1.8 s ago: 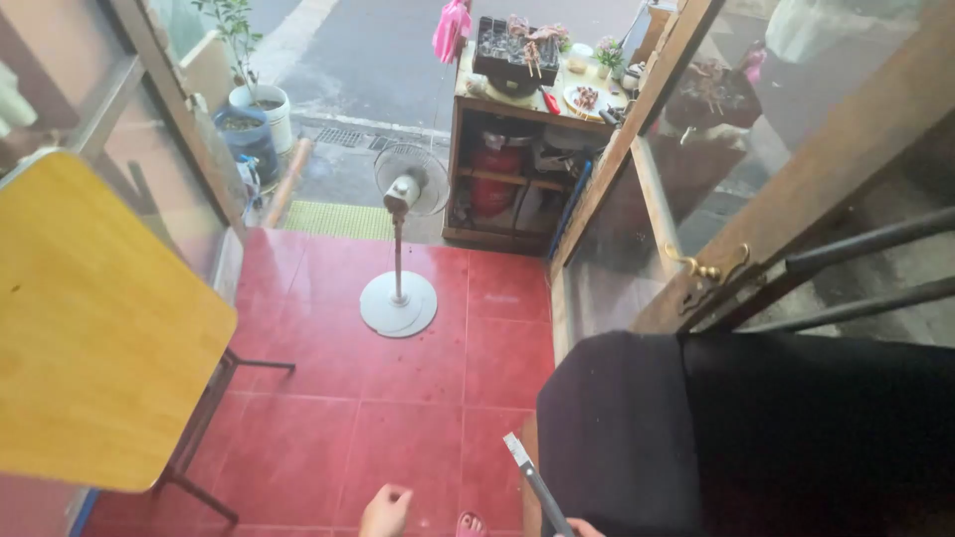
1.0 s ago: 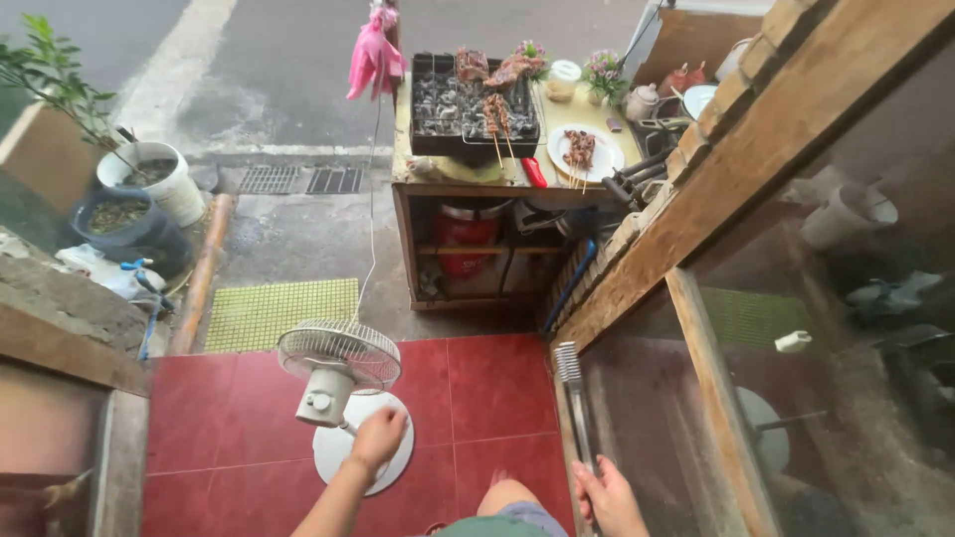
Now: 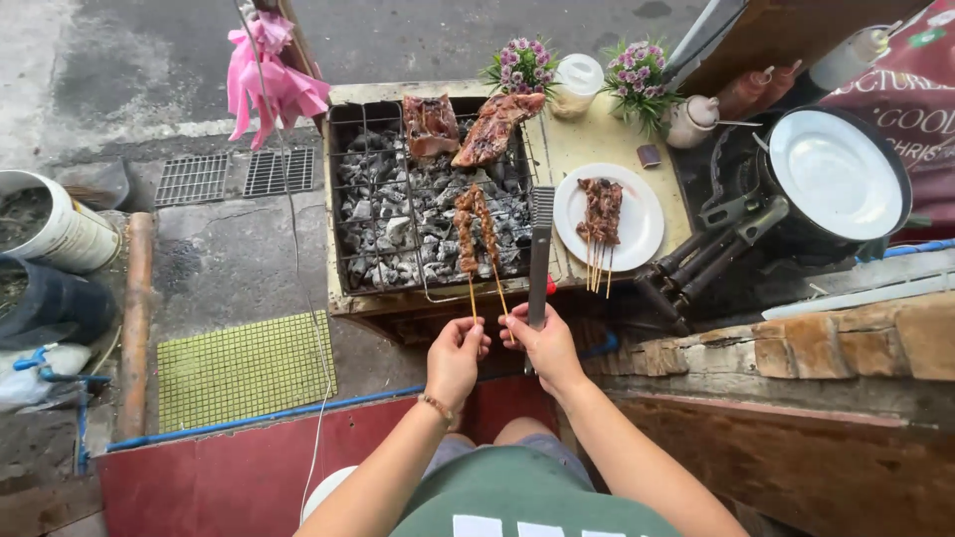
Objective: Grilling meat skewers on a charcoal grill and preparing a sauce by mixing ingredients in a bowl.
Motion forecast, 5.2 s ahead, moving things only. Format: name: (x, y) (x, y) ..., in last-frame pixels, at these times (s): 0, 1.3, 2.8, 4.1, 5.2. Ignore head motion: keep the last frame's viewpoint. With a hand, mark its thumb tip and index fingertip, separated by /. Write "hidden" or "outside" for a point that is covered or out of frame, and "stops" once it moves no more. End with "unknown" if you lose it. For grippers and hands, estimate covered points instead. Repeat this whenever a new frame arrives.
metal tongs: (539, 272) (747, 278) (665, 259) (629, 248) (480, 138)
meat skewer: (467, 249) (644, 227) (457, 234) (614, 216) hidden
meat skewer: (489, 242) (681, 232) (552, 233) (636, 211) hidden
left hand: (476, 326)/(482, 320) (597, 298)/(613, 300) (382, 313)/(401, 313) (619, 279)/(613, 282) (393, 424)/(403, 422)
right hand: (507, 318)/(517, 312) (680, 324)/(684, 313) (627, 320)/(620, 303) (614, 285)/(625, 284) (506, 164)/(510, 168)

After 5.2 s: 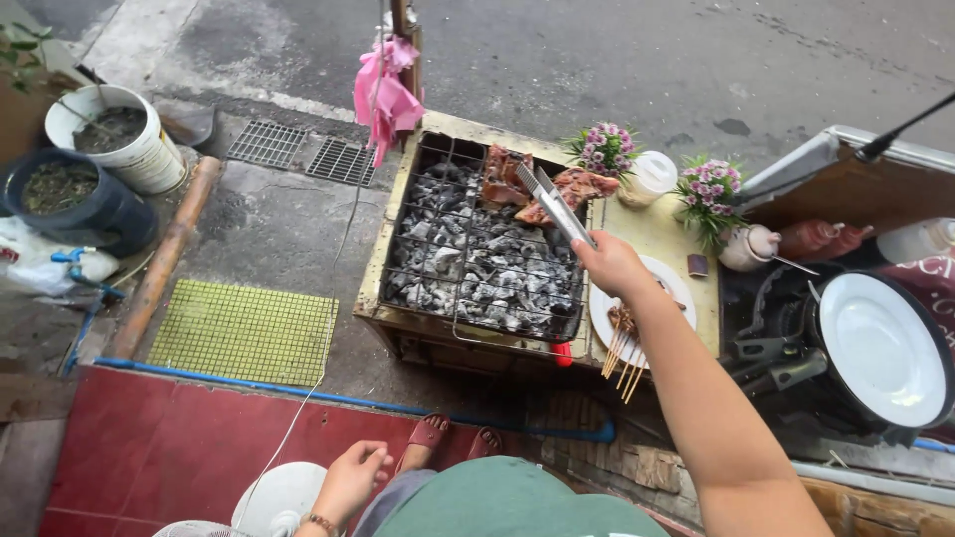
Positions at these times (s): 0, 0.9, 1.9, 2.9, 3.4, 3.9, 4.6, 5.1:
metal tongs: (560, 210) (554, 202) (594, 290) (576, 311) (613, 266) (593, 251) (541, 267) (565, 292)
short squarish pork slab: (506, 176) (504, 172) (520, 224) (517, 260) stops
long pork slab: (571, 192) (571, 192) (571, 192) (571, 192) (571, 192) (564, 197) (537, 205) (535, 209)
left hand: (382, 449)/(391, 450) (379, 433)/(388, 438) (380, 425)/(389, 430) (374, 425)/(381, 430) (374, 422)/(381, 426) (362, 440)/(369, 443) (374, 430)/(379, 434) (376, 429)/(382, 434)
right hand: (577, 242)/(577, 245) (576, 240)/(584, 228) (617, 328)/(610, 323) (612, 349)/(606, 345) (626, 290)/(615, 305) (604, 273)/(595, 275) (539, 284)/(527, 287) (577, 301)/(548, 311)

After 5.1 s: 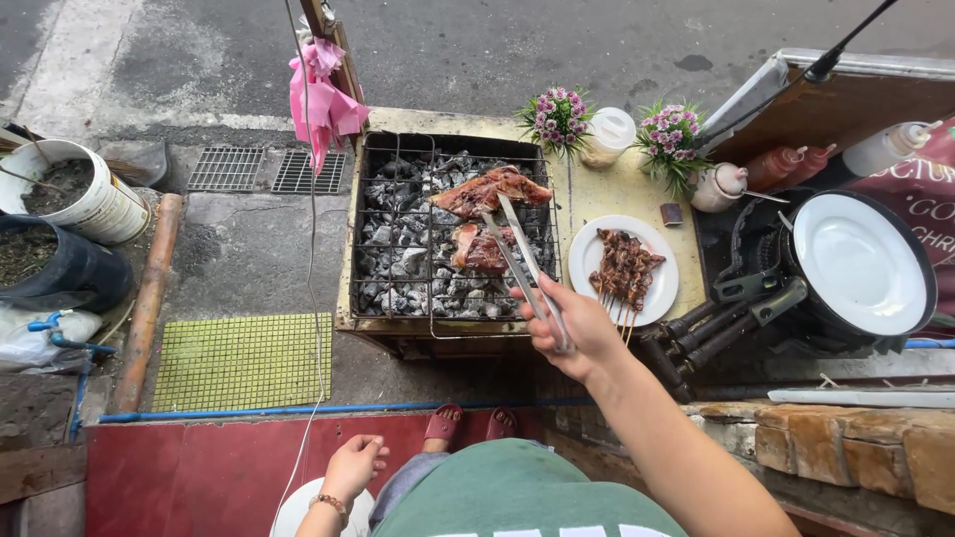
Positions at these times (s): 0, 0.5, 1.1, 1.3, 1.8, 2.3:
metal tongs: (528, 273) (545, 293) (643, 262) (643, 273) (614, 266) (611, 265)
left hand: (377, 439)/(385, 442) (397, 425)/(405, 431) (395, 445)/(401, 449) (398, 447)/(405, 451) (383, 468)/(390, 474) (394, 479)/(401, 482)
right hand: (542, 280)/(515, 296) (567, 339)/(566, 318) (639, 317)/(634, 309) (638, 314)/(641, 312) (609, 296)/(623, 292) (603, 308)/(624, 294)

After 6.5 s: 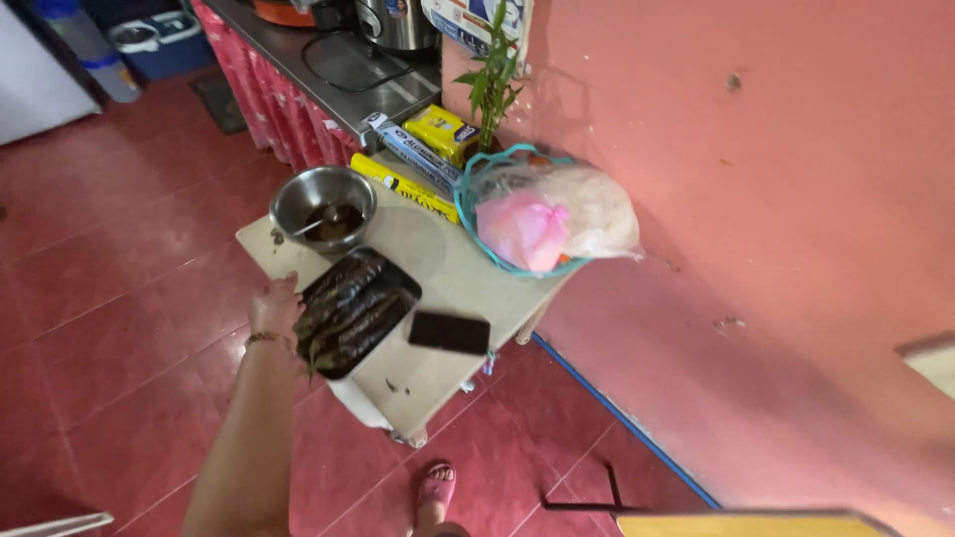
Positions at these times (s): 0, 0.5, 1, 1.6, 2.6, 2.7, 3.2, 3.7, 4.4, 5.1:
steel mixing bowl: (322, 209) (328, 200) (351, 189) outside outside outside outside hidden hidden hidden
metal spoon: (316, 222) (316, 222) (362, 207) outside outside outside outside outside hidden hidden
left hand: (289, 306)/(295, 283) (302, 229)/(295, 239) (309, 213)/(306, 229) (565, 460)/(535, 467) outside outside outside outside unknown

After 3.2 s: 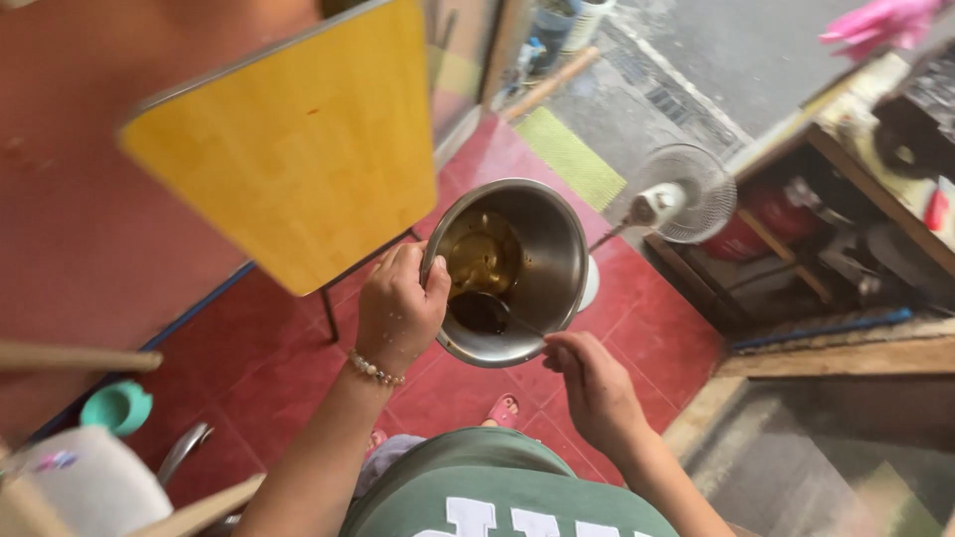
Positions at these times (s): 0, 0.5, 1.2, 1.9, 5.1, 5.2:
steel mixing bowl: (504, 273) (744, 250) outside outside hidden hidden
metal spoon: (504, 316) (717, 297) (923, 274) outside hidden hidden
left hand: (437, 264)/(431, 262) (674, 227)/(663, 230) (892, 202)/(878, 211) outside outside outside
right hand: (571, 353)/(551, 343) (767, 337)/(750, 323) outside/(930, 307) outside unknown

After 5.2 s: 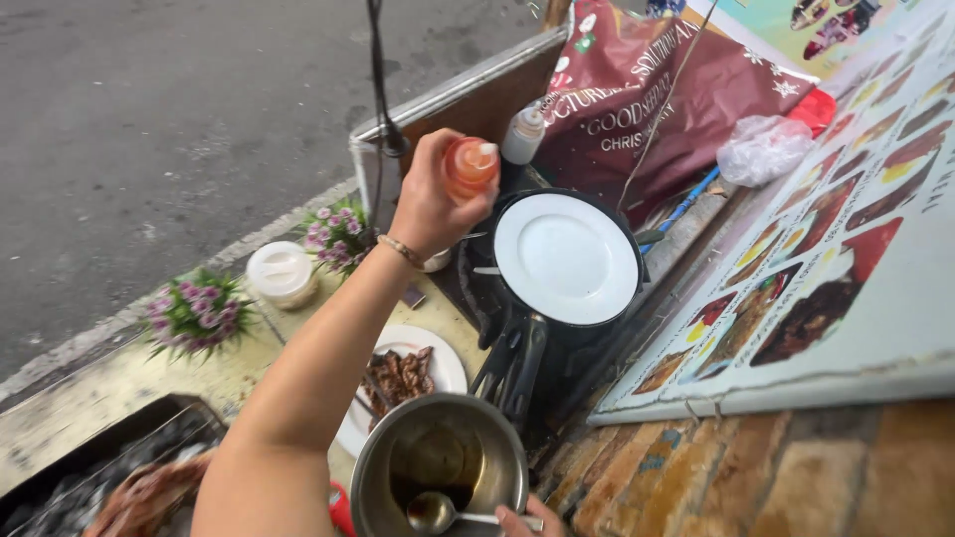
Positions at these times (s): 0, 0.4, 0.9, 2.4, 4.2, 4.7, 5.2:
metal spoon: hidden (451, 510) (428, 522) (439, 515) hidden hidden (456, 521)
red sauce squeeze bottle: (469, 169) (383, 283) (366, 398) (351, 361) (451, 187) (446, 195) (456, 202)
left hand: (493, 187)/(465, 147) (495, 335)/(517, 336) (431, 504)/(451, 458) (442, 442)/(442, 405) (471, 195)/(463, 172) (465, 184)/(463, 186) (445, 162)/(410, 126)

